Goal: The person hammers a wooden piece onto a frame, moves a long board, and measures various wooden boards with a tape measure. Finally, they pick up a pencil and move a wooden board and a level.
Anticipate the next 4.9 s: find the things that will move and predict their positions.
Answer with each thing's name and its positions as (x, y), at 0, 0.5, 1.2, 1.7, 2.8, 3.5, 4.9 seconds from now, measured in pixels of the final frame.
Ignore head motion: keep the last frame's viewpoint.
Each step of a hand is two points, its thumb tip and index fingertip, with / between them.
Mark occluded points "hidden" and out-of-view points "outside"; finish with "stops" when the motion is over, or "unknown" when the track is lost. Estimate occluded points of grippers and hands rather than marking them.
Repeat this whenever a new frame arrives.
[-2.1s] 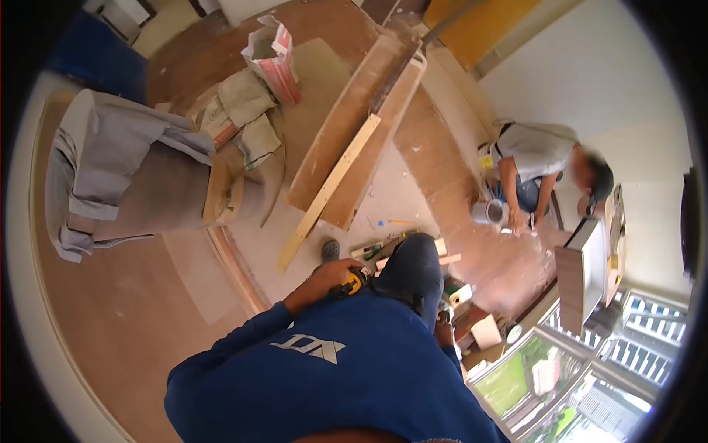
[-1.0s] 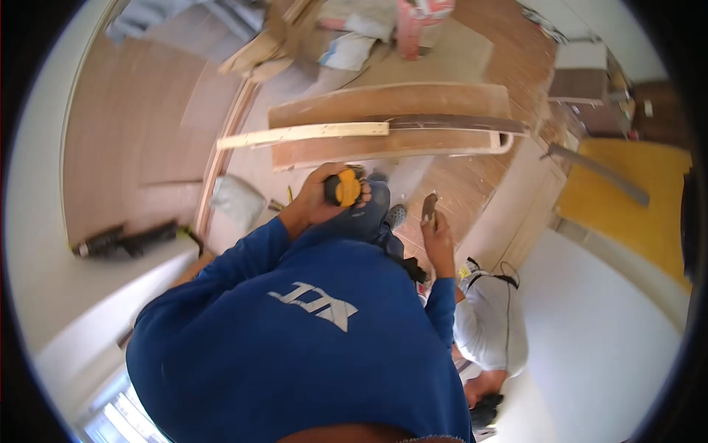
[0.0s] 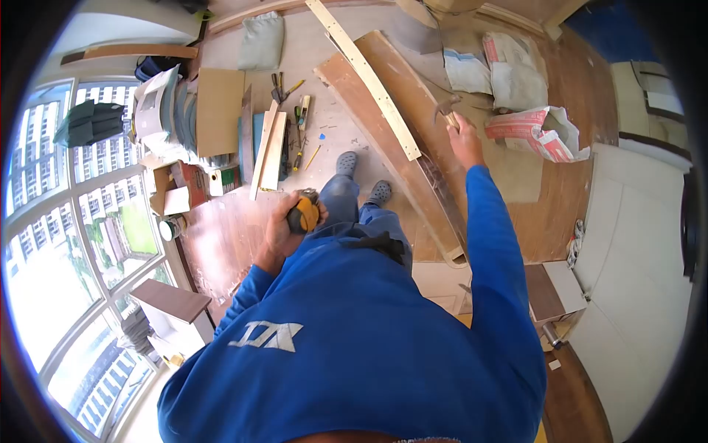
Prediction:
yellow and black tape measure: (304, 214) (291, 237) (337, 205) (340, 217) hidden hidden hidden
claw hammer with wooden handle: (451, 117) (440, 108) hidden hidden (445, 129) stops
left hand: (294, 188)/(317, 195) (274, 220)/(296, 220) (331, 196)/(341, 196) (338, 209)/(346, 209) unknown
right hand: (448, 122)/(454, 109) (424, 110)/(428, 99) (308, 158)/(310, 156) (319, 156)/(319, 154) unknown

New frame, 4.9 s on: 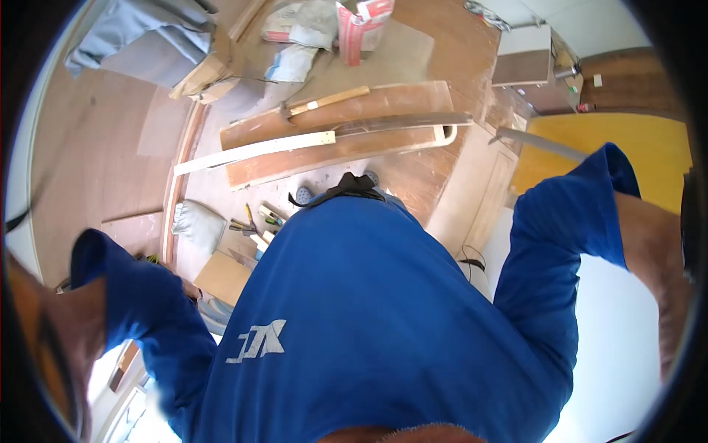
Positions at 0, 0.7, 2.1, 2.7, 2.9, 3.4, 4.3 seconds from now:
yellow and black tape measure: hidden (325, 139) (304, 115) (305, 122) (338, 115) (489, 109) (491, 113)

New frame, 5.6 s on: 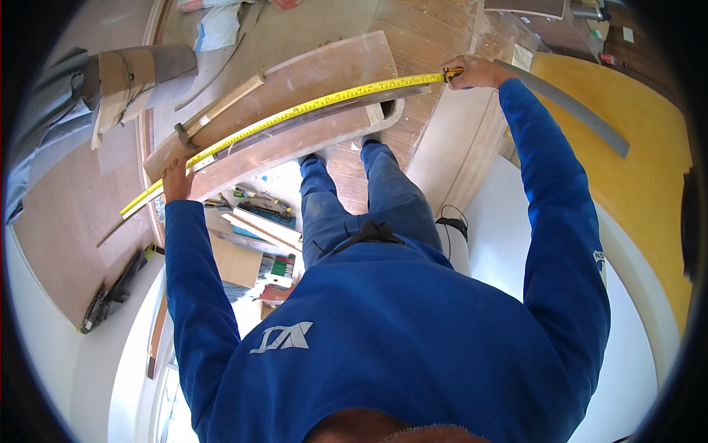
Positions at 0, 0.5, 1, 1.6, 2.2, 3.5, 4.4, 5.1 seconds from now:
yellow and black tape measure: (452, 74) (449, 74) (449, 75) (454, 73) (387, 106) (331, 116) (287, 187) (247, 218)
left hand: (192, 169)/(185, 155) (191, 168)/(185, 155) (192, 167)/(185, 155) (190, 168)/(185, 156) (190, 167)/(183, 155) (187, 173)/(181, 164) (190, 178)/(189, 173) (170, 275)/(171, 269)
right hand: (453, 82)/(443, 66) (450, 82)/(440, 66) (449, 82)/(440, 66) (449, 84)/(438, 70) (382, 118)/(366, 102) (317, 133)/(312, 114) (273, 203)/(272, 184) (238, 238)/(232, 223)

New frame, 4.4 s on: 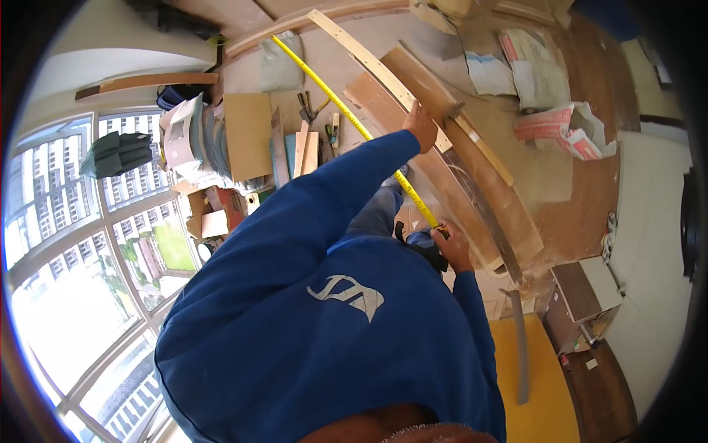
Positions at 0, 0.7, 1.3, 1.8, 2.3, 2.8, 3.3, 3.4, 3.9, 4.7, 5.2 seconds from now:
yellow and black tape measure: (441, 231) (425, 218) (375, 230) (339, 214) (348, 151) (348, 142) stops
yellow pencil: hidden hidden (383, 210) (360, 168) (347, 146) (345, 142) stops
left hand: (426, 131)/(423, 124) (294, 115)/(301, 114) (360, 210)/(372, 210) (327, 206)/(340, 205) (343, 175)/(348, 179) (376, 183)/(374, 179) (373, 187)/(372, 184) (371, 184)/(370, 181) (370, 188)/(375, 182) (369, 183)/(372, 178) (369, 182)/(372, 177)
right hand: (434, 230)/(441, 219) (414, 220)/(416, 203) (363, 211)/(372, 195) (322, 216)/(324, 200) (337, 156)/(345, 145) (341, 144)/(348, 133) (329, 155)/(331, 155) (328, 153)/(330, 152) (320, 149)/(323, 145) (321, 149)/(326, 148) (330, 154)/(332, 152)

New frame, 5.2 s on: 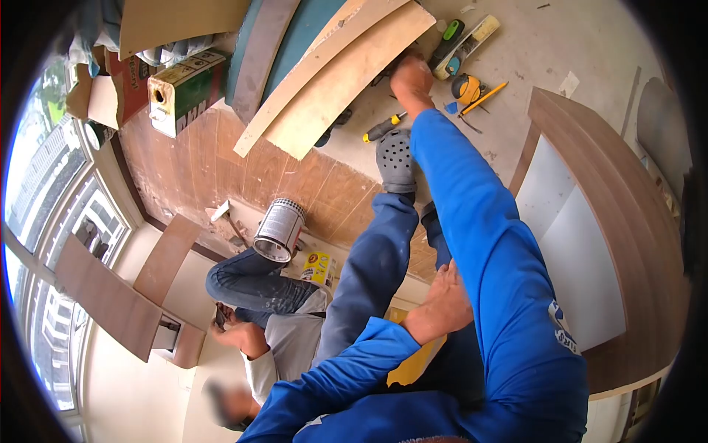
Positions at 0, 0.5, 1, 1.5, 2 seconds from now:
left hand: (478, 299)/(481, 267) (478, 293)/(477, 263) (484, 286)/(482, 259) (475, 295)/(474, 262) (477, 301)/(483, 270)
right hand: (399, 61)/(404, 58) (411, 65)/(411, 66) (411, 70)/(413, 71) (404, 51)/(409, 48) (389, 45)/(399, 44)

